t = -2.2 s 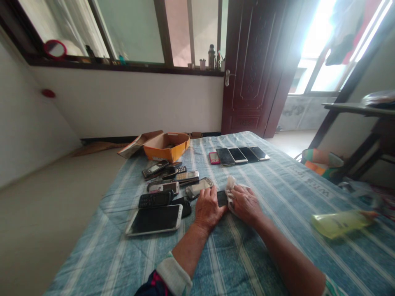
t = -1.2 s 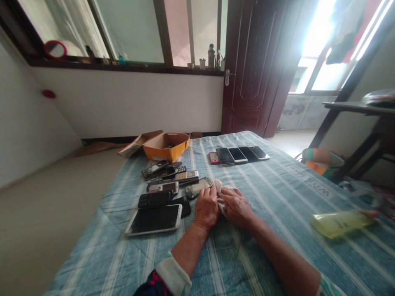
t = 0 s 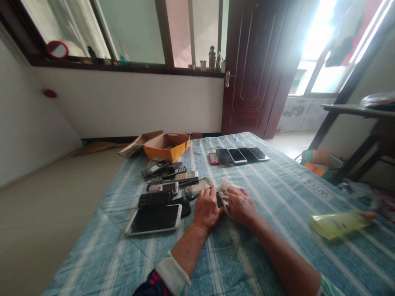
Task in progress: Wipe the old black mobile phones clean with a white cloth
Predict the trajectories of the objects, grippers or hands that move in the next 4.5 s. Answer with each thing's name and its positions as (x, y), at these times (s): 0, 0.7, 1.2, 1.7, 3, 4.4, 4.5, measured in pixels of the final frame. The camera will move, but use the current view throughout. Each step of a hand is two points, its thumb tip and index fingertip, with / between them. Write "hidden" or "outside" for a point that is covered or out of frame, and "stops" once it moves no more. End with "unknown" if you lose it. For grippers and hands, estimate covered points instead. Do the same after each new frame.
white cloth: (224, 190) (221, 192) (225, 189) (222, 192) (233, 194) (227, 211) (226, 210)
left hand: (223, 201)/(217, 190) (221, 200)/(217, 191) (223, 201)/(216, 191) (219, 202)/(216, 190) (222, 209)/(217, 193) (229, 204)/(230, 200) (228, 203)/(228, 200)
right hand: (228, 198)/(222, 197) (227, 199)/(220, 198) (226, 198)/(223, 199) (224, 199)/(220, 199) (231, 205)/(230, 202) (226, 197)/(225, 194) (226, 197)/(224, 194)

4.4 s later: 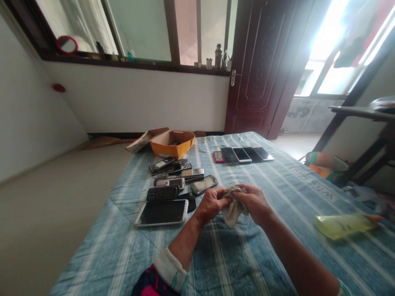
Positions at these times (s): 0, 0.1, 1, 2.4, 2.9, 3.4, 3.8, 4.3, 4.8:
white cloth: (233, 206) (232, 206) (229, 200) (235, 201) (224, 198) (233, 196) (232, 199) (236, 204) (235, 199)
left hand: (236, 200)/(236, 197) (234, 199)/(233, 197) (224, 193)/(225, 198) (232, 197)/(235, 195) (225, 190)/(223, 189) (234, 198)/(235, 192) (233, 198)/(238, 199) (234, 200)/(235, 203) (233, 190)/(227, 190)
right hand: (232, 193)/(231, 190) (233, 193)/(231, 191) (230, 202)/(227, 191) (241, 198)/(236, 196) (229, 211)/(221, 198) (239, 198)/(232, 199) (237, 199)/(231, 200) (235, 205)/(231, 200) (237, 198)/(237, 200)

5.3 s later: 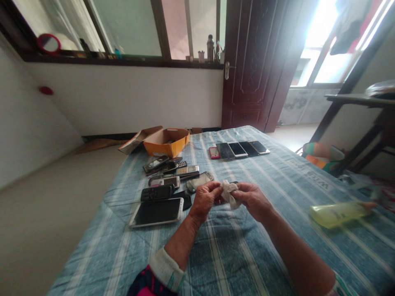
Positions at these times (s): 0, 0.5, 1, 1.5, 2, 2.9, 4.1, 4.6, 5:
white cloth: (230, 193) (232, 187) (229, 192) (242, 182) (230, 189) (219, 190) (235, 185) (236, 180) (217, 196)
black touchscreen phone: (233, 184) (230, 187) (229, 190) (227, 192) (221, 193) (224, 190) (222, 194) (224, 192) (228, 188)
left hand: (226, 186)/(226, 188) (228, 192)/(228, 193) (231, 192)/(227, 196) (217, 188)/(216, 186) (220, 204)/(218, 187) (217, 204)/(216, 181) (213, 199)/(216, 183) (217, 203)/(216, 182) (212, 203)/(217, 183)
right hand: (232, 194)/(229, 193) (237, 186)/(235, 187) (234, 191)/(230, 188) (241, 181)/(241, 182) (233, 190)/(229, 190) (223, 195)/(220, 198) (237, 188)/(234, 190) (238, 186)/(234, 187) (223, 205)/(219, 207)

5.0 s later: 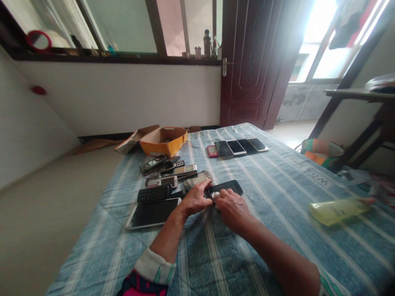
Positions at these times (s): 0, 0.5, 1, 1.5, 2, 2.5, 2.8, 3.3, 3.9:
white cloth: (215, 196) (236, 187) (232, 185) (221, 180) (220, 179) (240, 178) (240, 179) hidden hidden
black touchscreen phone: (225, 188) (223, 191) (223, 191) (219, 192) (220, 192) (226, 190) (227, 190) (217, 191) (221, 192)
left hand: (210, 202)/(215, 182) (222, 202)/(216, 187) (220, 202)/(216, 190) (221, 201)/(216, 188) (222, 201)/(217, 188) (221, 201)/(217, 189) (221, 202)/(218, 190) (224, 201)/(218, 185) (222, 202)/(214, 176)
right hand: (221, 204)/(218, 207) (242, 189)/(238, 192) (238, 187)/(232, 187) (223, 186)/(223, 189) (224, 186)/(221, 186) (241, 181)/(238, 184) (242, 181)/(238, 182) (217, 187)/(214, 189) (225, 184)/(221, 186)

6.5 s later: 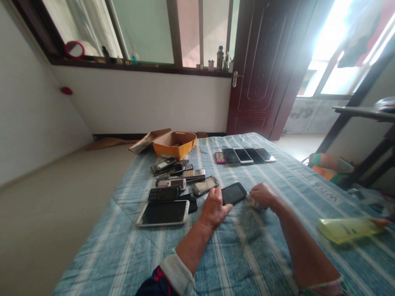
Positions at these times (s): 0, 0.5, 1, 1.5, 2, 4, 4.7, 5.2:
white cloth: (253, 201) (237, 203) (238, 205) (246, 195) (237, 202) (244, 189) (245, 188) (242, 186)
right hand: (253, 195)/(252, 200) (237, 200)/(236, 205) (238, 201)/(236, 205) (247, 192)/(243, 196) (235, 198)/(231, 201) (246, 191)/(241, 193) (249, 191)/(243, 191) (247, 189)/(241, 189)

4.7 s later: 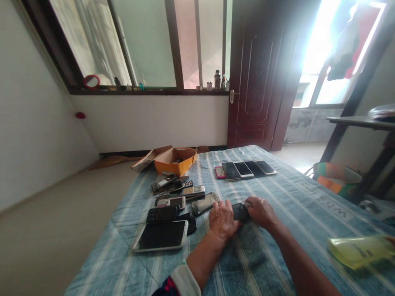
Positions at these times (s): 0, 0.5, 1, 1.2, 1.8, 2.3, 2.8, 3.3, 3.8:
white cloth: (248, 205) (245, 203) (248, 206) (242, 205) (235, 205) (228, 220) (237, 207) (227, 219) (237, 210)
black touchscreen phone: (239, 212) (238, 210) (237, 208) (234, 206) (232, 210) (234, 206) (231, 211) (235, 207) (231, 210)
left hand: (240, 223)/(230, 209) (240, 219)/(227, 206) (240, 218)/(226, 205) (238, 216)/(226, 204) (232, 226)/(224, 203) (227, 228)/(223, 202) (231, 235)/(224, 204) (230, 232)/(222, 203) (232, 236)/(224, 204)
right hand: (252, 208)/(246, 208) (250, 206)/(243, 205) (252, 209)/(247, 211) (248, 209)/(242, 209) (239, 212)/(234, 214) (232, 223)/(226, 225) (245, 213)/(238, 214) (233, 231)/(231, 235) (244, 211)/(238, 215)

